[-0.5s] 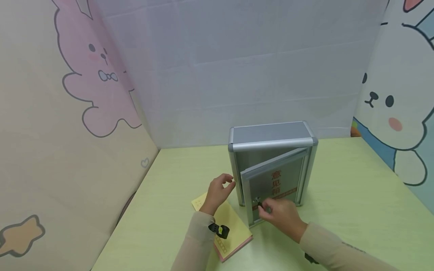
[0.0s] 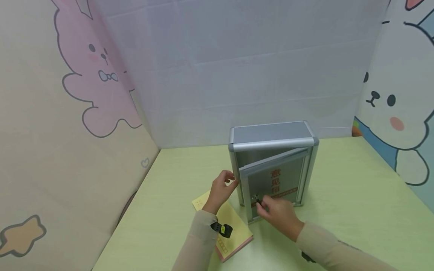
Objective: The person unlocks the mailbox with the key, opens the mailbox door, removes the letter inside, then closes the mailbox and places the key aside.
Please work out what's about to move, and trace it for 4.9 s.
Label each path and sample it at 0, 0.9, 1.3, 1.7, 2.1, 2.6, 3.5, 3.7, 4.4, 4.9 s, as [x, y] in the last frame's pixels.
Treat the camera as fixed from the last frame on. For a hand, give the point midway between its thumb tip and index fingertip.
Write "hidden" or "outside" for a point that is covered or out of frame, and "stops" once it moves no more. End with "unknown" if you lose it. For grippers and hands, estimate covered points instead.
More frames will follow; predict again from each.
silver mailbox door with red lettering: [275, 185] [273, 181] [273, 180] [272, 179] stops
black-headed key: [258, 201] [254, 193] [254, 192] [253, 189] [252, 188] stops
right hand: [260, 208] [256, 201] [255, 200] [253, 198] [252, 196] [252, 195] [250, 193] stops

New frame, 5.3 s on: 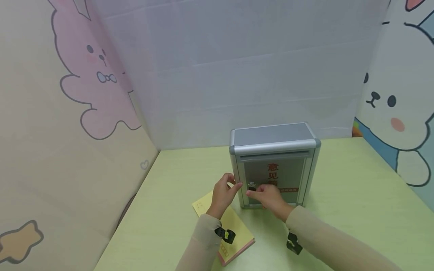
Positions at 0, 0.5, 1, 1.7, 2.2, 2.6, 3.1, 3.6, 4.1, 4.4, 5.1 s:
black-headed key: [252, 188] [252, 189] [252, 189] [252, 190] [251, 198] [253, 199] [255, 202] [257, 208] [256, 212] [256, 216] [258, 217]
right hand: [251, 195] [251, 196] [250, 196] [250, 198] [249, 206] [253, 206] [253, 210] [255, 216] [255, 220] [255, 224] [257, 226]

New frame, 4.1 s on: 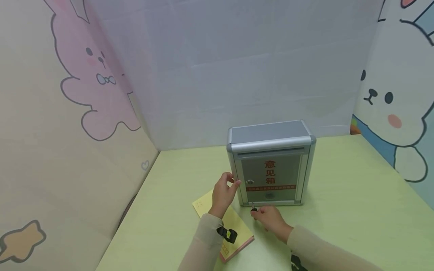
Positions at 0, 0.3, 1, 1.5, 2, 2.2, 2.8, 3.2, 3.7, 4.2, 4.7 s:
black-headed key: [254, 209] [254, 214] [256, 215] [259, 217] [259, 220] [259, 220] [260, 223] [261, 224] stops
right hand: [253, 217] [253, 221] [256, 224] [260, 225] [260, 228] [260, 228] [261, 229] [267, 229] [271, 227] [270, 226] unknown

